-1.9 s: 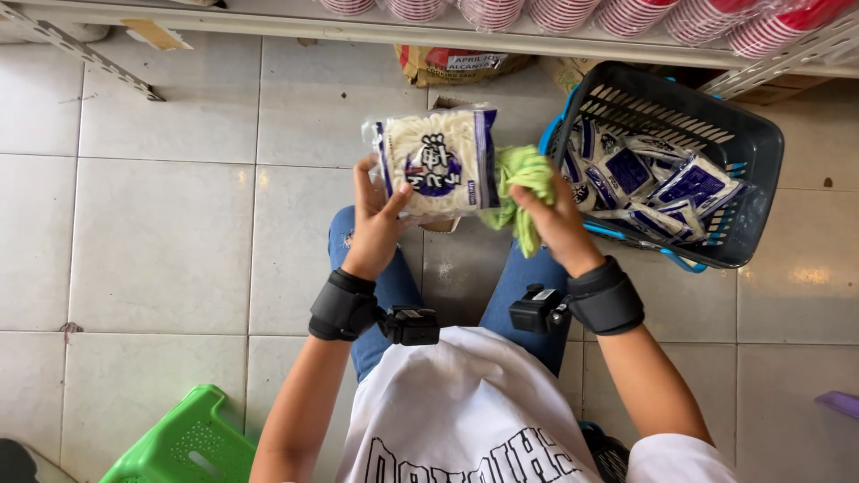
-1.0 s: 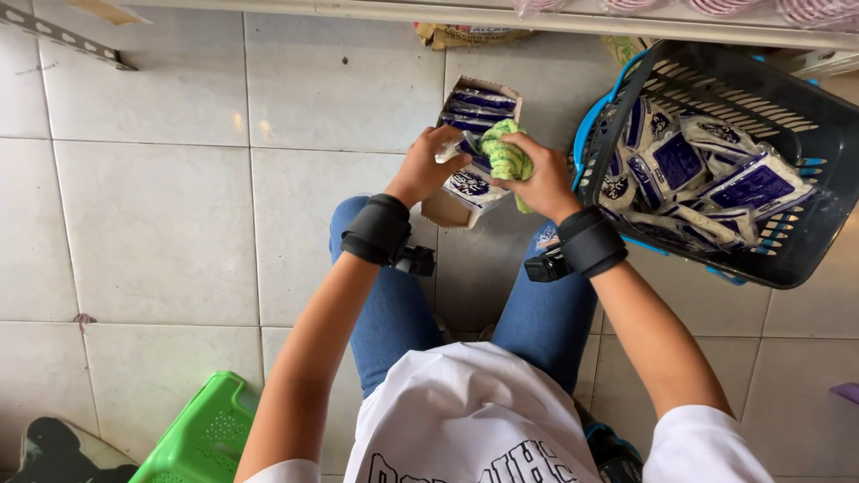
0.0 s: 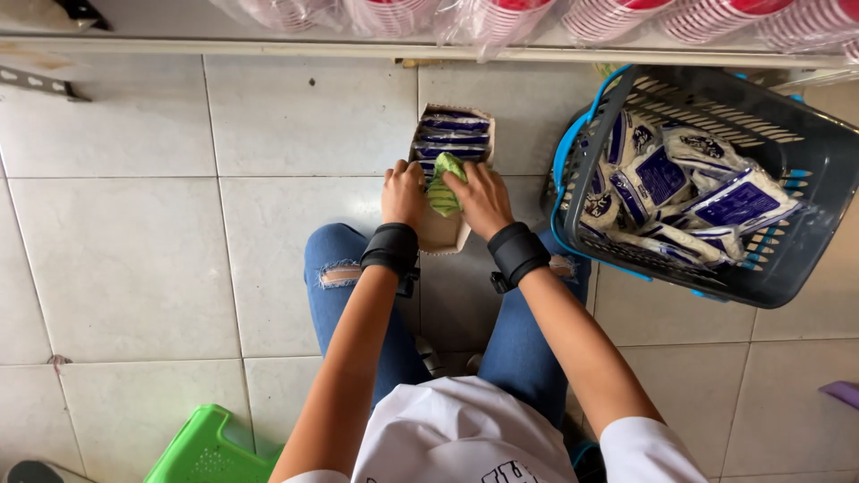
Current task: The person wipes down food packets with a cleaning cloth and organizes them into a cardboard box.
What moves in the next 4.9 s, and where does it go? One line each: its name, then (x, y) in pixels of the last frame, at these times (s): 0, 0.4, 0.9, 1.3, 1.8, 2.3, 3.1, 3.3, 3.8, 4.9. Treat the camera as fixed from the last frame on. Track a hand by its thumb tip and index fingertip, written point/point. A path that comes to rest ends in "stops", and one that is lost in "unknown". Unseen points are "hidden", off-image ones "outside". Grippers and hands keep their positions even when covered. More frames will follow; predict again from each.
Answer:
green cleaning cloth: (446, 184) (464, 174) (473, 169) (548, 209) (653, 266) (687, 219) (799, 289) (801, 306) (481, 391) (605, 328)
white and purple noodle packet: hidden hidden hidden hidden hidden hidden (725, 264) (692, 272) (493, 271) (483, 331)
left hand: (417, 182)/(421, 177) (421, 179)/(427, 179) (418, 182)/(419, 177) (484, 197)/(476, 180) (608, 255)/(630, 230) (630, 239)/(631, 219) (724, 253)/(709, 221) (665, 276)/(659, 234) (471, 352)/(483, 284) (483, 340)/(461, 281)
right hand: (468, 188)/(450, 171) (472, 183)/(466, 164) (478, 182)/(479, 156) (531, 219)/(538, 187) (630, 275)/(649, 249) (664, 243)/(689, 223) (742, 282)/(773, 260) (757, 294)/(777, 272) (461, 451)/(449, 405) (645, 361)/(592, 297)

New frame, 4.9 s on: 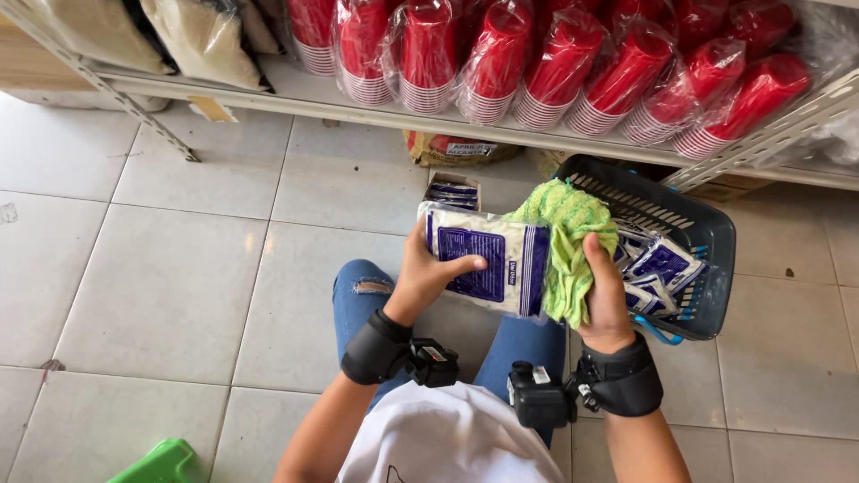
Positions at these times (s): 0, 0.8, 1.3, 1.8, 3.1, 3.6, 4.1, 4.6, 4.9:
green cleaning cloth: (566, 235) (511, 228) (506, 214) (526, 224) (476, 238) (464, 241) (466, 237) (455, 245) (463, 239)
white and purple noodle packet: (483, 262) (463, 257) (459, 284) (473, 278) (446, 244) (439, 243) (442, 246) (442, 236) (443, 235)
left hand: (483, 262)/(468, 225) (480, 290)/(486, 246) (475, 278)/(504, 277) (476, 277)/(504, 300) (432, 250)/(432, 237) (426, 248)/(427, 237) (429, 246)/(428, 242) (433, 252)/(430, 246) (436, 251)/(435, 240)
right hand: (592, 240)/(557, 225) (493, 279)/(495, 236) (488, 261)/(491, 215) (505, 243)/(504, 225) (473, 251)/(476, 232) (470, 254)/(466, 234) (463, 247)/(470, 232) (463, 250)/(459, 239) (468, 250)/(463, 234)

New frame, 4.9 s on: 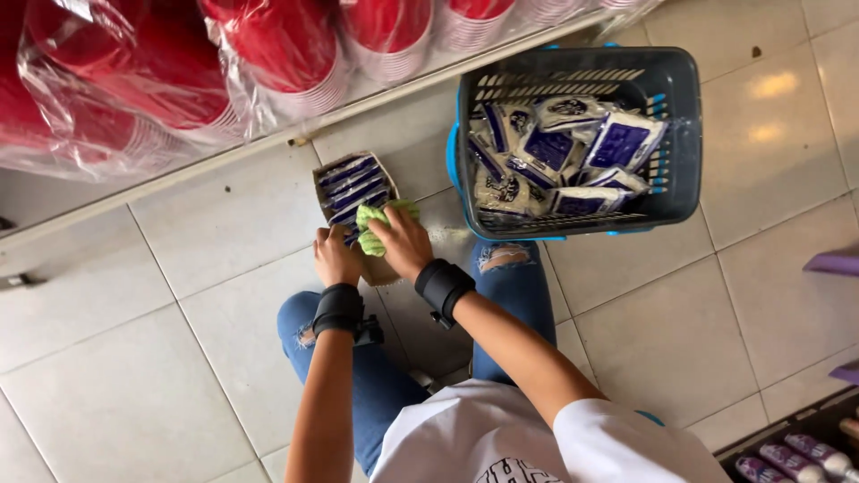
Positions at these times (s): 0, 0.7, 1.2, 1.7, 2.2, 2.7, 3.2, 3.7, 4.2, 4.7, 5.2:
green cleaning cloth: (376, 225) (598, 114) (617, 139) (636, 132) (598, 182) (666, 162) (535, 284) (413, 336) (390, 334) (418, 310) (410, 328)
white and purple noodle packet: (353, 231) (374, 238) (374, 238) (374, 238) (374, 238) (374, 238) (374, 238) hidden hidden hidden hidden
white and purple noodle packet: (623, 144) (623, 144) (606, 125) (602, 143) (573, 179) (615, 157) (481, 294) (384, 307) (420, 267) (403, 272) (394, 263)
left hand: (356, 245)/(349, 234) (556, 132)/(549, 109) (596, 147)/(598, 122) (586, 151)/(575, 142) (561, 198)/(562, 186) (606, 169)/(601, 157) (469, 266)/(485, 250) (412, 339)/(385, 271) (417, 312)/(415, 284) (394, 296)/(374, 252) (372, 290)/(359, 255)
right hand: (388, 234)/(373, 220) (580, 131)/(605, 85) (620, 148)/(623, 124) (638, 149)/(642, 119) (594, 201)/(597, 169) (633, 163)/(654, 128) (516, 285)/(548, 267) (388, 341)/(395, 317) (374, 339)/(381, 315) (404, 309)/(414, 291) (395, 329)/(403, 314)

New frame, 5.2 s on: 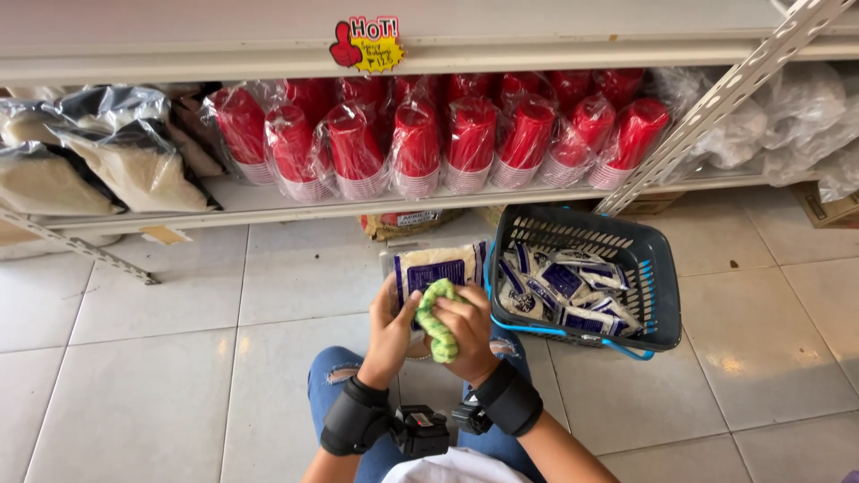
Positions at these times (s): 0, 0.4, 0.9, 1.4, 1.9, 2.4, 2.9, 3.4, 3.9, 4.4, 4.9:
green cleaning cloth: (438, 318) (488, 296) (440, 363) (444, 310) (423, 323) (461, 277) (476, 289) (475, 288) (458, 306) (426, 270) (446, 293)
white and purple noodle packet: (435, 279) (421, 293) (407, 300) (419, 327) (407, 338) (434, 325) (432, 332) (425, 333) (394, 303) (405, 321) (410, 309)
left hand: (417, 293)/(413, 271) (395, 293)/(389, 269) (381, 273)/(395, 258) (404, 305)/(440, 296) (394, 300)/(433, 276) (423, 327)/(444, 293) (426, 304)/(431, 293) (413, 305)/(418, 294) (362, 297)/(356, 290) (395, 320)/(382, 299) (390, 312)/(377, 310)
right hand: (426, 319)/(436, 304) (468, 288)/(484, 251) (420, 349)/(426, 323) (422, 314)/(444, 288) (409, 326)/(424, 301) (450, 278)/(462, 264) (465, 297)/(465, 264) (470, 302)/(463, 270) (442, 308)/(437, 291) (422, 301)/(419, 260) (426, 313)/(425, 284)

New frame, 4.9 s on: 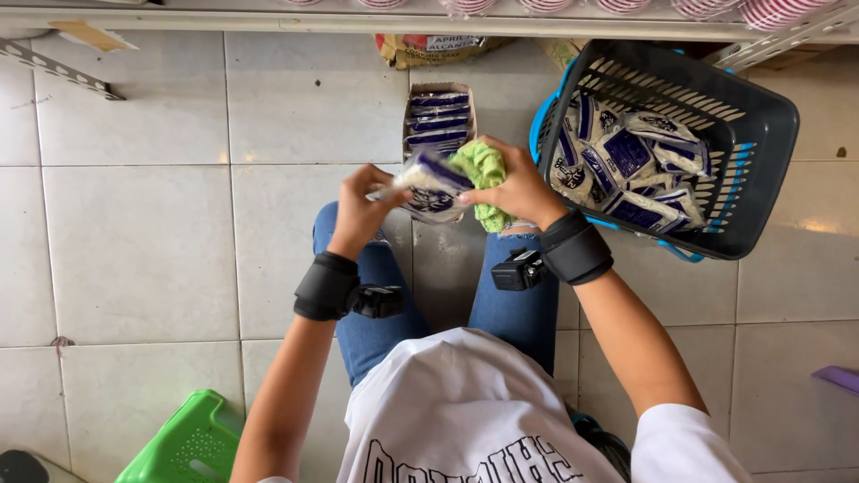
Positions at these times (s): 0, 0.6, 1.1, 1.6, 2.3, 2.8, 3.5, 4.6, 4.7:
green cleaning cloth: (483, 177) (455, 181) (442, 185) (445, 181) (478, 183) (659, 208) (667, 231) (674, 226) (694, 228)
white and purple noodle packet: (432, 188) (428, 185) (426, 184) (432, 181) (450, 173) (431, 207) hidden hidden hidden
white and purple noodle packet: (643, 212) (643, 212) (643, 212) (643, 212) (643, 212) hidden hidden (567, 235) (564, 253)
left hand: (407, 189)/(391, 184) (424, 194)/(423, 178) (417, 192)/(416, 186) (419, 186)/(418, 185) (463, 189)/(457, 177) (637, 212)/(624, 194) (643, 214)/(639, 212) (534, 244)/(546, 191) (521, 257)/(531, 195)
right hand: (454, 202)/(457, 161) (457, 185)/(448, 164) (460, 186)/(440, 167) (459, 173)/(452, 163) (477, 194)/(488, 165) (639, 213)/(669, 197) (665, 240)/(675, 229) (648, 215)/(696, 197) (653, 217)/(708, 201)

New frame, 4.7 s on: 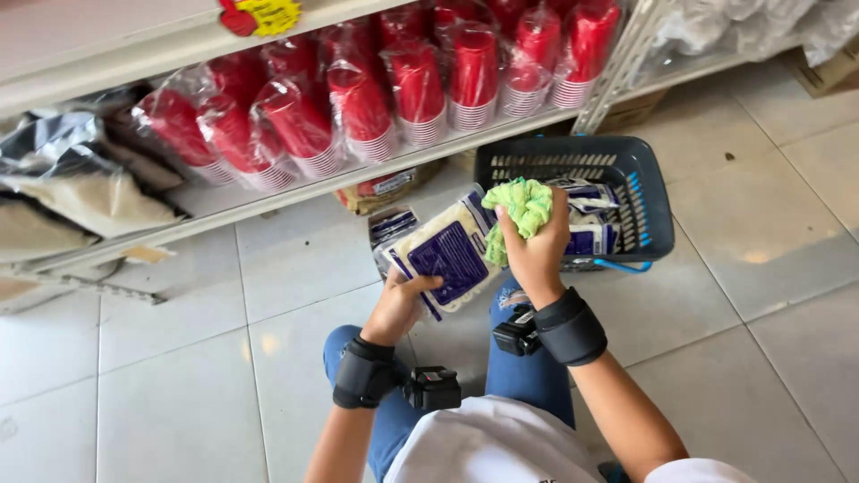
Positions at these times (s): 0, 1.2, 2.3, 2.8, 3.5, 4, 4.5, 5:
green cleaning cloth: (518, 212) (419, 253) (406, 313) (384, 292) (392, 295) (396, 293) (462, 267) (471, 251)
white and purple noodle packet: (447, 255) (402, 254) (397, 247) (401, 239) (389, 248) (390, 266) (399, 292) (414, 288)
left hand: (439, 279)/(434, 237) (401, 272)/(398, 236) (338, 264)/(403, 221) (355, 278)/(394, 254) (329, 279)/(377, 252) (342, 284)/(383, 259) (368, 290)/(379, 275) (364, 293)/(389, 285)
right hand: (491, 214)/(516, 194) (413, 271)/(415, 238) (410, 317)/(398, 284) (382, 321)/(380, 270) (392, 310)/(381, 277) (398, 309)/(389, 276) (445, 291)/(433, 256) (455, 269)/(450, 245)

